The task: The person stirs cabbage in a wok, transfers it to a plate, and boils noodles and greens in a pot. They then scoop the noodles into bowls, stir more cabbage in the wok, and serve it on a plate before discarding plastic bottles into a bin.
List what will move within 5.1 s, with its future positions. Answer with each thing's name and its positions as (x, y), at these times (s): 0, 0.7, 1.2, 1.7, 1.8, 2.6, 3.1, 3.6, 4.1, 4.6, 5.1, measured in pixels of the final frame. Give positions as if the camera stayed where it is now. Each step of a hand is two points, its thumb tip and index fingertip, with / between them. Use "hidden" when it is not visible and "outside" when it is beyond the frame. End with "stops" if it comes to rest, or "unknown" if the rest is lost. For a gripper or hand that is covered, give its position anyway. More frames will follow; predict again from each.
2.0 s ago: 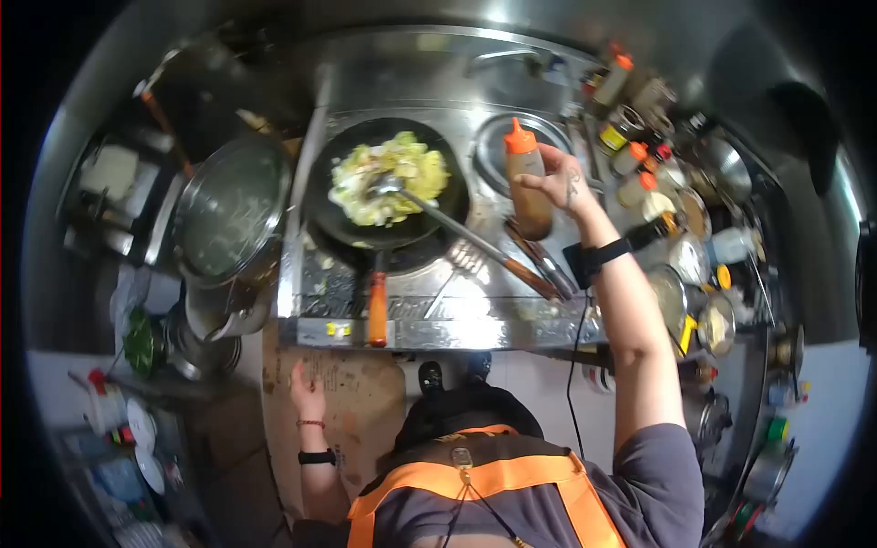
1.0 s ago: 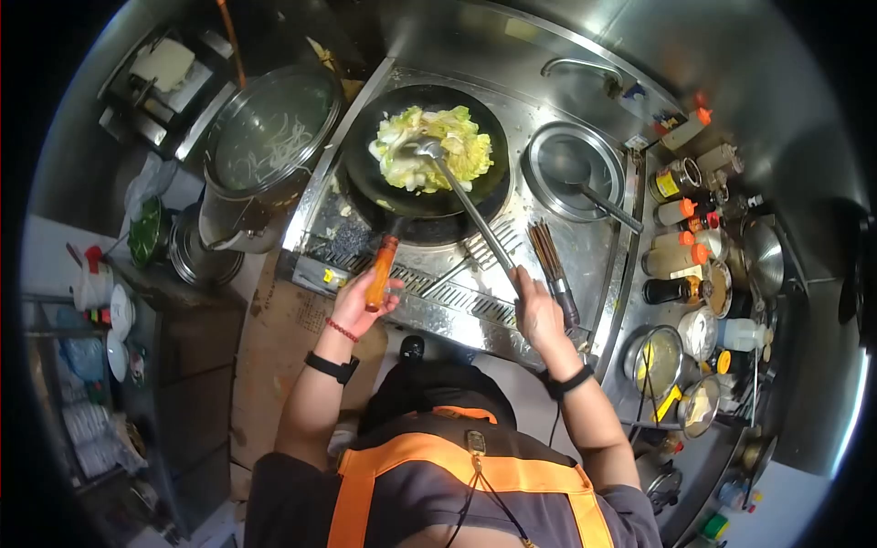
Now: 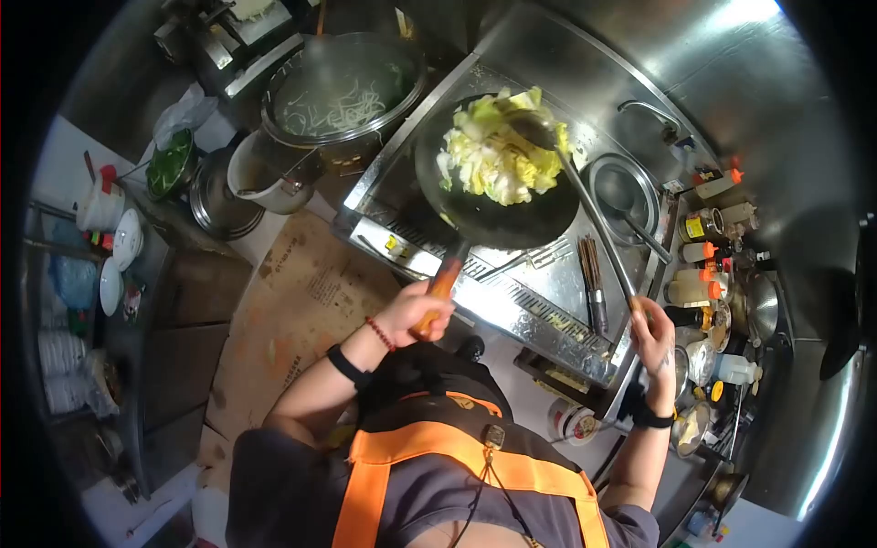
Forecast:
black wok with orange handle: (499, 171) (504, 160) (509, 156) (506, 166) stops
long metal ladle with wooden grip: (592, 212) (561, 239) (568, 201) (535, 232) stops
chopped cabbage: (502, 147) (486, 161) (504, 155) (496, 154) stops
large white bowl: hidden hidden hidden (110, 289) (110, 289) (110, 289) (102, 295) (119, 330) (111, 349) stops
black patterned bowl of stir-fried food: hidden hidden hidden (113, 381) (113, 381) (113, 381) (113, 381) (114, 385) (145, 488) outside outside
left hand: (451, 305)/(451, 297) (467, 258)/(465, 261) (476, 253)/(470, 265) (384, 425)/(384, 402) (390, 447)/(398, 424) (287, 443)/(293, 440) (173, 445)/(173, 443) (122, 399)/(121, 399) (154, 497)/(155, 497) outside outside
right hand: (635, 314)/(635, 302) (616, 307)/(619, 299) (574, 276)/(584, 256) (457, 339)/(446, 329) (400, 362)/(386, 353) (156, 376)/(154, 371) (112, 316)/(113, 313) (127, 337)/(129, 328) (134, 423)/(143, 422) (152, 505)/(155, 503) (169, 538)/(170, 535)

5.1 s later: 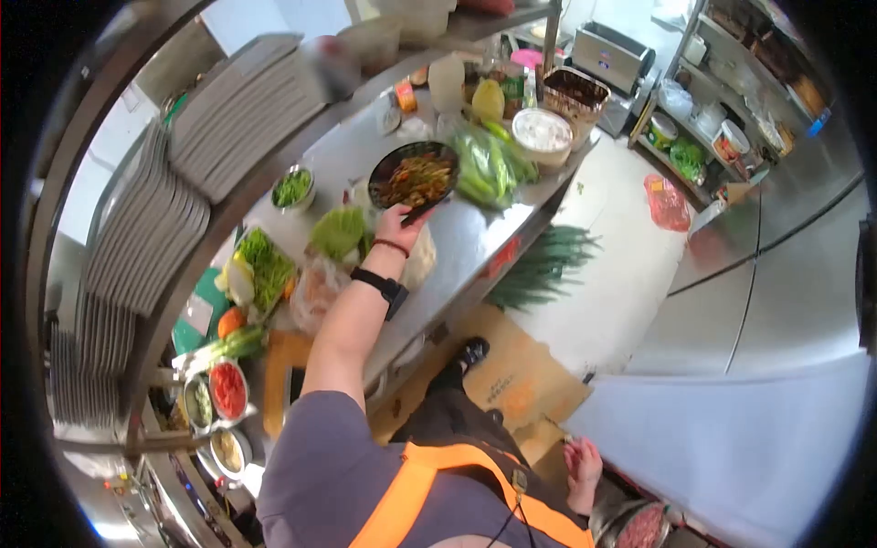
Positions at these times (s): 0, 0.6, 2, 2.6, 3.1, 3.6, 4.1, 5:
black patterned bowl of stir-fried food: (414, 178) (375, 132) hidden hidden hidden hidden hidden hidden
left hand: (406, 208)/(410, 199) (403, 141)/(398, 145) outside unknown
right hand: (584, 440)/(581, 438) (554, 419)/(553, 422) outside outside outside outside outside outside

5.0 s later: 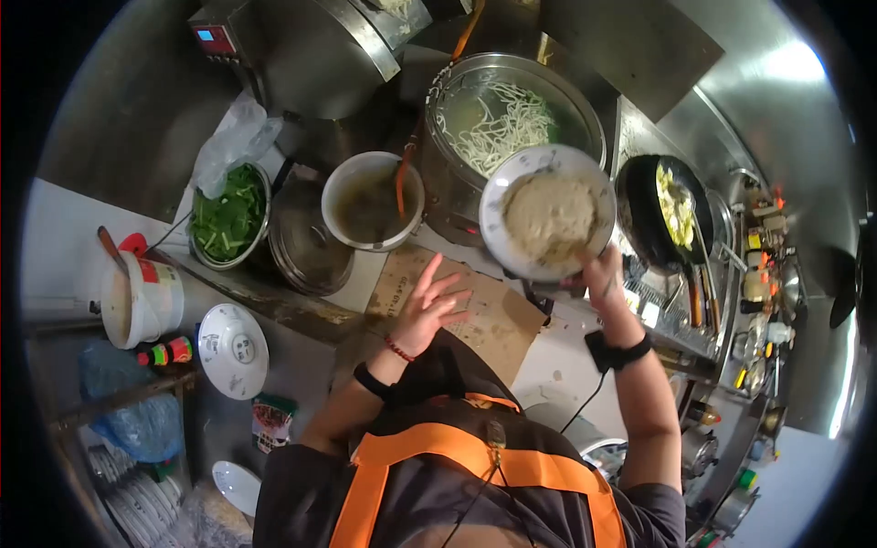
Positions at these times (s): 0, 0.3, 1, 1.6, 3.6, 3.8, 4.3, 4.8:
white dish with blue pattern: (547, 212) (540, 142) (517, 161) (149, 512) (99, 444) (92, 423) hidden hidden
portion of pale noodles: (550, 215) (543, 145) hidden hidden hidden hidden hidden hidden
long-handled mesh strainer: (378, 230) (378, 230) (378, 230) (378, 230) (378, 230) (378, 230) (378, 230) (356, 210)
left hand: (451, 301)/(439, 257) (356, 297)/(356, 278) (424, 357)/(422, 338) (194, 521)/(182, 506) (110, 455)/(110, 455) (112, 441)/(113, 450) (207, 445)/(206, 444) (259, 437)/(271, 445)
right hand: (579, 251)/(575, 239) (566, 150)/(568, 134) (568, 179)/(559, 168) (225, 470)/(212, 447) (280, 450)/(285, 433) (326, 403)/(335, 392) (380, 243)/(390, 247) (355, 219)/(358, 220)

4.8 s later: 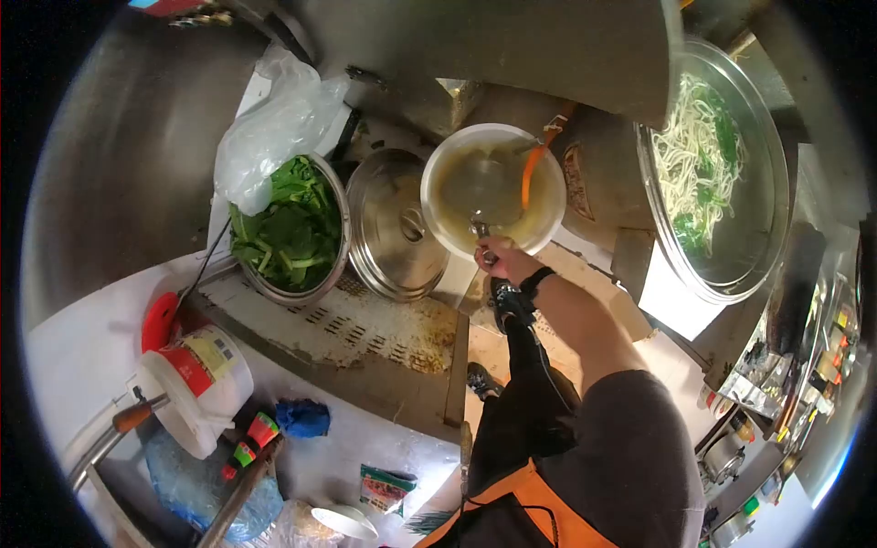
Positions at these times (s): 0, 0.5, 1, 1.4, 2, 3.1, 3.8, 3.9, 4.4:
long-handled mesh strainer: (480, 227) (520, 398) (784, 426) (753, 281) (798, 257) (829, 257) (782, 307) (777, 302) (799, 311)
left hand: (385, 530)/(394, 527) (410, 532)/(412, 519) (497, 539)/(504, 524) (557, 495)/(556, 474) (601, 430)/(599, 404) (587, 375)/(584, 351) (522, 407)/(516, 384) (531, 406)/(525, 385) (560, 377)/(553, 356)
right hand: (480, 242)/(486, 248) (576, 445)/(581, 457) (706, 521)/(716, 504) (717, 325)/(715, 326) (798, 310)/(793, 310) (796, 357)/(800, 348) (762, 341)/(768, 345) (760, 330)/(765, 335) (785, 396)/(776, 386)

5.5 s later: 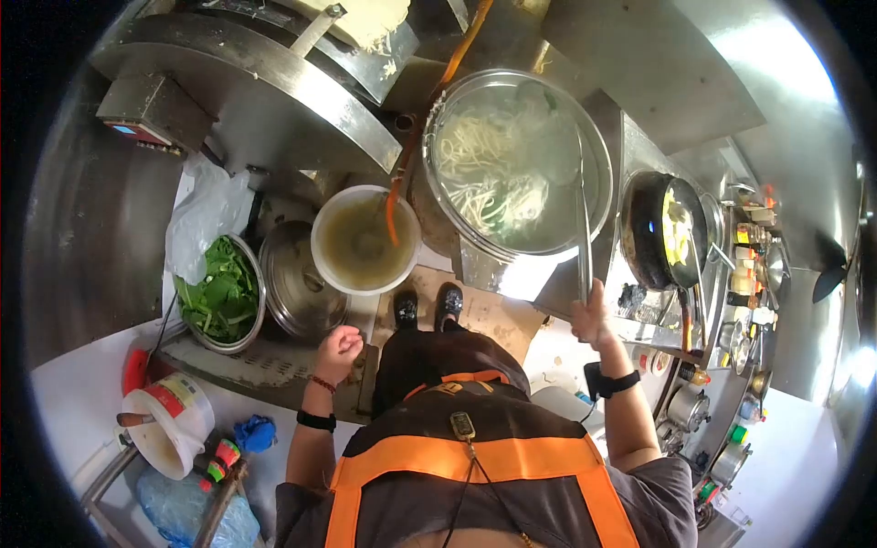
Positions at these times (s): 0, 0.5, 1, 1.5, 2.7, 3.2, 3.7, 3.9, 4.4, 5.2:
long-handled mesh strainer: (580, 192) (555, 205) (515, 236) (379, 266) (326, 248) stops
left hand: (359, 343)/(356, 335) (356, 345)/(351, 337) (416, 409)/(411, 402) (427, 445)/(419, 436) (133, 153)/(139, 149) (133, 190)/(139, 190) (156, 238)/(162, 236) (151, 237)/(159, 233) (146, 215)/(156, 211) (147, 199)/(157, 197)
right hand: (569, 293)/(569, 290) (577, 325)/(584, 307) (541, 357)/(547, 351) (503, 358)/(506, 341) (552, 363)/(555, 361) (548, 334)/(546, 328) (550, 357)/(546, 349) (543, 363)/(541, 358) (525, 389)/(525, 381) (527, 377)/(516, 379)

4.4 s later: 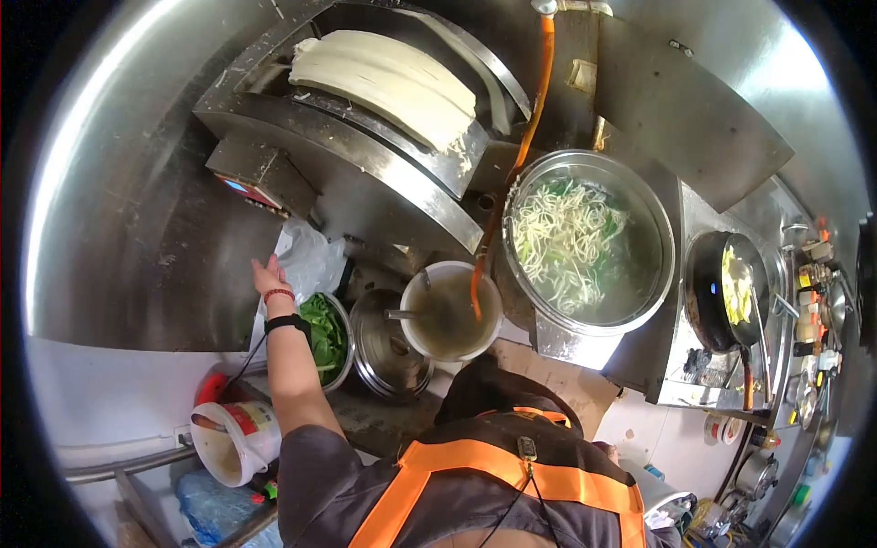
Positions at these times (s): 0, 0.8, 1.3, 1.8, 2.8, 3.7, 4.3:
black wok with orange handle: (729, 290) (729, 290) (729, 290) (729, 290) (739, 292) (748, 299) (755, 316)
long metal ladle with wooden grip: (761, 333) (761, 333) (761, 333) (761, 333) (761, 333) (771, 345) (770, 363)
left hand: (253, 261)/(261, 260) (255, 248)/(263, 249) (229, 216)/(239, 218) (225, 204)/(238, 210) (453, 371)/(453, 376) (749, 387)/(750, 393) (741, 392)/(737, 395)
right hand: (588, 454)/(590, 447) (592, 445)/(582, 446) (607, 438)/(591, 440) (589, 441)/(589, 436) (757, 401)/(764, 392) (770, 393)/(773, 385) (776, 411)/(778, 407)

